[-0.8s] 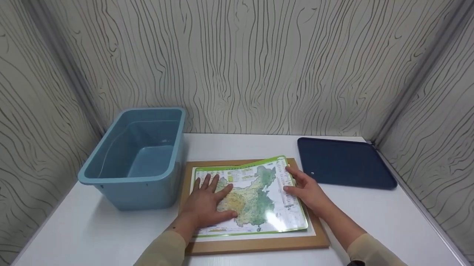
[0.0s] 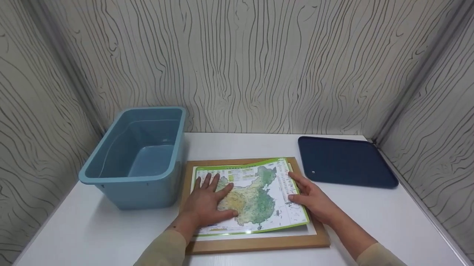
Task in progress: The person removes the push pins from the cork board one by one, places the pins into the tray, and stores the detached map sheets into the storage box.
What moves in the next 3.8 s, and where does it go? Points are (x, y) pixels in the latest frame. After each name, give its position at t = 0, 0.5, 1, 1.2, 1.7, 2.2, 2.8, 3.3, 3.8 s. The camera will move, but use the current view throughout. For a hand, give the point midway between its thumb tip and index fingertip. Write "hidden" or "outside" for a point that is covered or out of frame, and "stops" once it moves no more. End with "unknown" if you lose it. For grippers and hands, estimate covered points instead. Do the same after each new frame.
green-bordered map sheet: (248, 198) (248, 197) (248, 197) (249, 197) (253, 189) (258, 180) (263, 171) stops
right hand: (293, 190) (294, 193) (295, 193) (296, 192) (303, 186) (312, 180) (319, 174) stops

